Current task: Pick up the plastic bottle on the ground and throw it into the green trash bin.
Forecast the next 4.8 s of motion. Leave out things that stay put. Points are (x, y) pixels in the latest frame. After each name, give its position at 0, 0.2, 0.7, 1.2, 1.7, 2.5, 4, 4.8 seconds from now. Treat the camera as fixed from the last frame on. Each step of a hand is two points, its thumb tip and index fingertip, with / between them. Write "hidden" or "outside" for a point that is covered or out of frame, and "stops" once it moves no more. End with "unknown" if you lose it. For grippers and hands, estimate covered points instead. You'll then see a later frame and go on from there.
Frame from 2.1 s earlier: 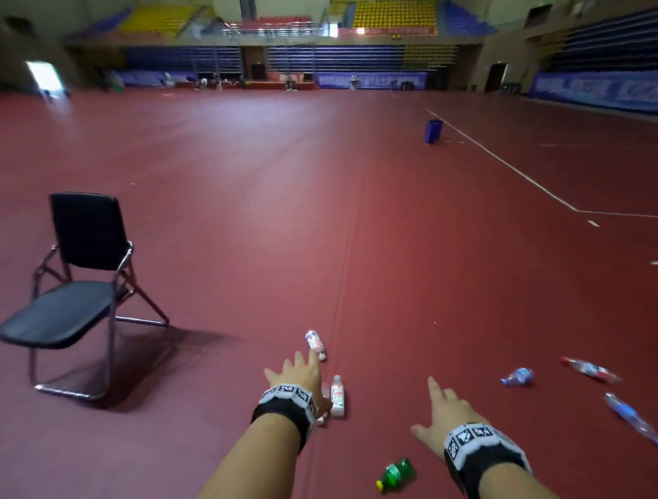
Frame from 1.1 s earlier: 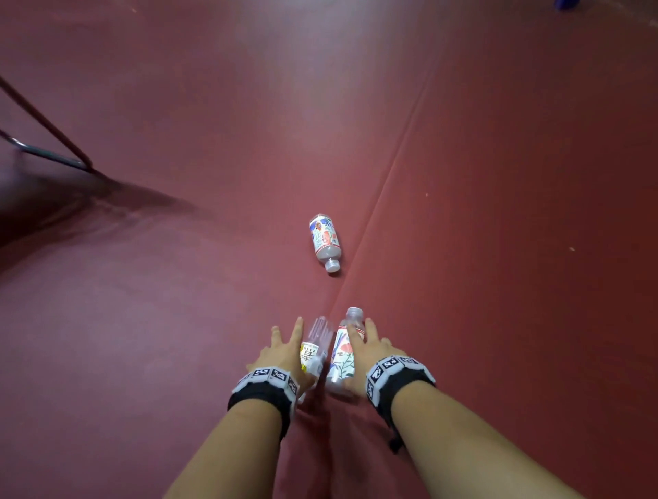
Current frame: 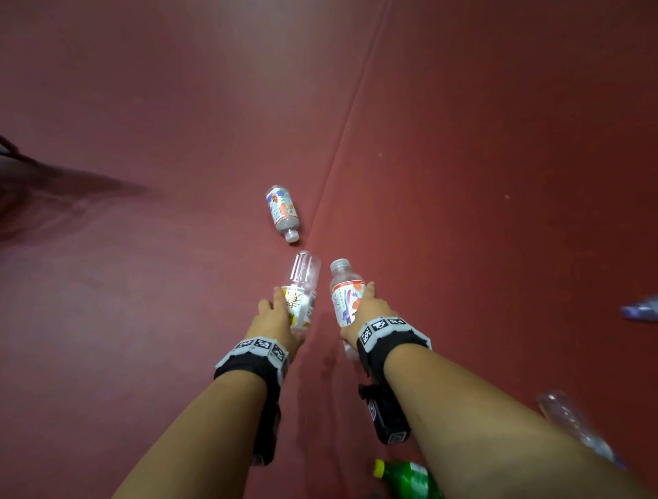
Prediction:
clear ribbed bottle with white and yellow label: (300, 294) (384, 261) hidden hidden hidden hidden hidden hidden
white-capped bottle with fruit label: (347, 301) (452, 285) hidden hidden hidden hidden hidden hidden
left hand: (306, 329)/(278, 284) (383, 318)/(349, 239) unknown
right hand: (343, 326)/(378, 277) (446, 335)/(504, 270) unknown

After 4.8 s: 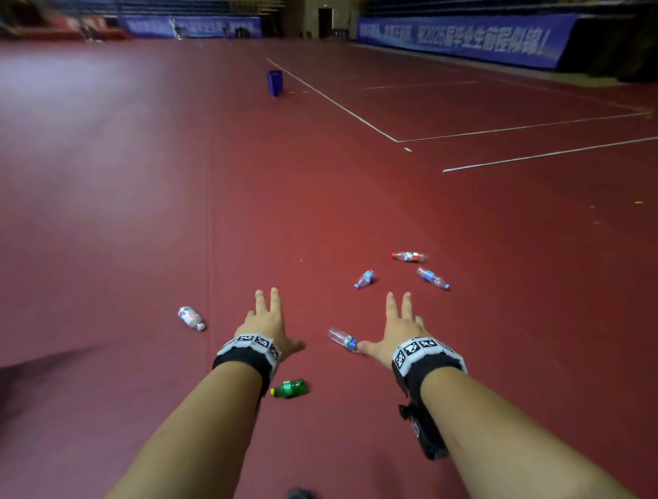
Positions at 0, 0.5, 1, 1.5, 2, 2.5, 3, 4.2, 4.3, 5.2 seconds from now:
green bottle with yellow cap: (290, 389) (290, 389) (290, 389) (290, 389) (294, 390) (290, 356) (326, 300) hidden hidden hidden
clear bottle with green cap: (345, 341) (345, 341) (345, 341) (345, 341) (337, 336) (336, 330) (370, 294) hidden hidden hidden
left hand: (307, 342)/(273, 286) (299, 266)/(282, 230) (297, 294)/(285, 270) (297, 359)/(288, 337) (293, 383)/(295, 377) (297, 356)/(285, 353) (328, 303)/(321, 283) unknown
right hand: (359, 345)/(392, 291) (337, 266)/(359, 235) (335, 291)/(347, 268) (339, 338)/(346, 316) (337, 346)/(339, 324) (334, 335)/(339, 318) (362, 288)/(374, 278) unknown

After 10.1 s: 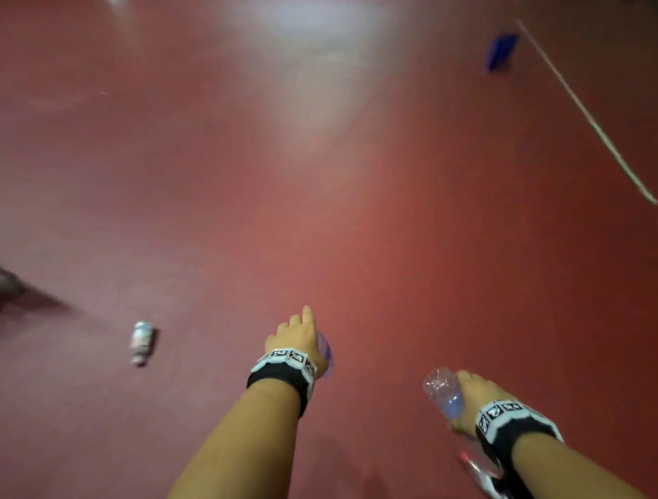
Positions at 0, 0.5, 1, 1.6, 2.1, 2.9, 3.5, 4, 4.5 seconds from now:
clear bottle with blue label and cap: (446, 395) outside hidden hidden hidden hidden hidden hidden hidden
right hand: (441, 425)/(453, 382) outside unknown

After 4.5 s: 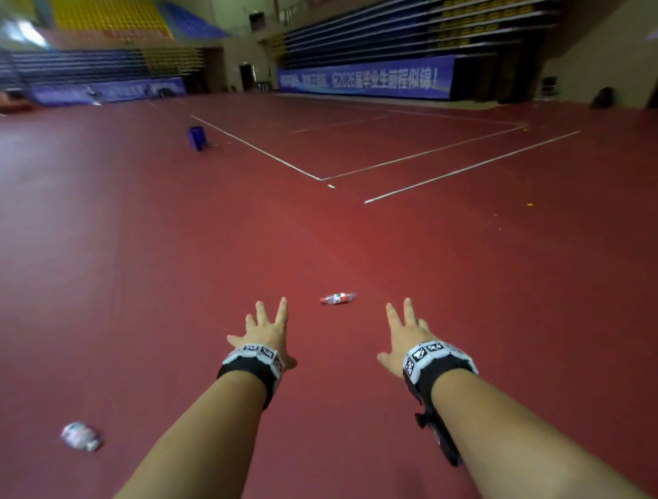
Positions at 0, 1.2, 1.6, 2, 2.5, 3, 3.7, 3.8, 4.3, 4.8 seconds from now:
clear bottle with red cap and label: (338, 298) (338, 298) (338, 298) (314, 297) (267, 308) (192, 344) (111, 384) (99, 396) outside outside
left hand: (299, 363)/(283, 297) (328, 241)/(323, 234) (316, 291)/(310, 286) (300, 298)/(292, 294) (243, 331)/(230, 330) (190, 390)/(172, 398) (119, 417)/(96, 445) (115, 432)/(94, 462) outside outside
right hand: (381, 354)/(390, 302) (349, 245)/(347, 233) (336, 292)/(332, 278) (318, 296)/(311, 290) (271, 309)/(265, 304) (200, 343)/(187, 340) (123, 364)/(100, 373) (110, 374)/(86, 385) (15, 496)/outside outside

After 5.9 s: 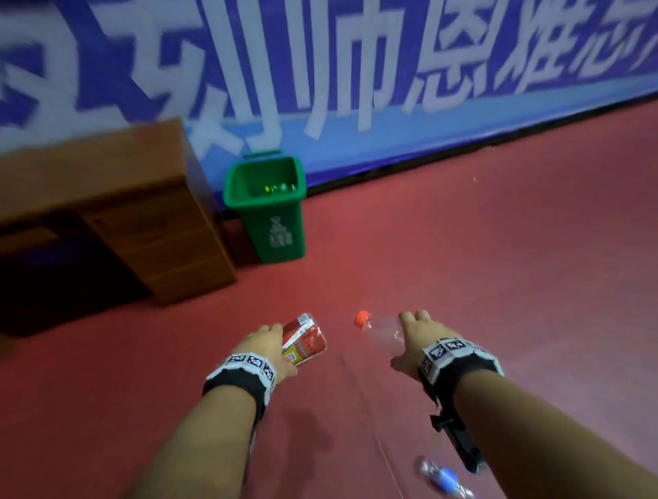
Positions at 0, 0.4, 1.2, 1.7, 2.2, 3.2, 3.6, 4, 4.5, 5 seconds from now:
clear bottle with red cap and label: (395, 330) (305, 204) (263, 121) (252, 143) (252, 143) hidden hidden hidden hidden hidden
bottle with yellow and red label: (301, 341) (238, 204) (217, 130) (242, 144) (242, 144) hidden hidden hidden hidden hidden
clear bottle with blue label and cap: (446, 479) (446, 479) (446, 479) (446, 479) (446, 479) (446, 479) (446, 479) (446, 479) (446, 479) (466, 462)
left hand: (298, 371)/(285, 335) (235, 221)/(217, 197) (218, 122)/(202, 117) (223, 99)/(197, 92) (230, 98)/(214, 79) (363, 224)/(398, 196) (430, 395)/(458, 376) outside/(571, 483) outside/(494, 479) outside/(476, 486)
right hand: (388, 362)/(399, 326) (309, 211)/(313, 182) (248, 107)/(256, 95) (246, 90)/(256, 75) (249, 91)/(257, 81) (363, 245)/(394, 249) outside outside outside outside

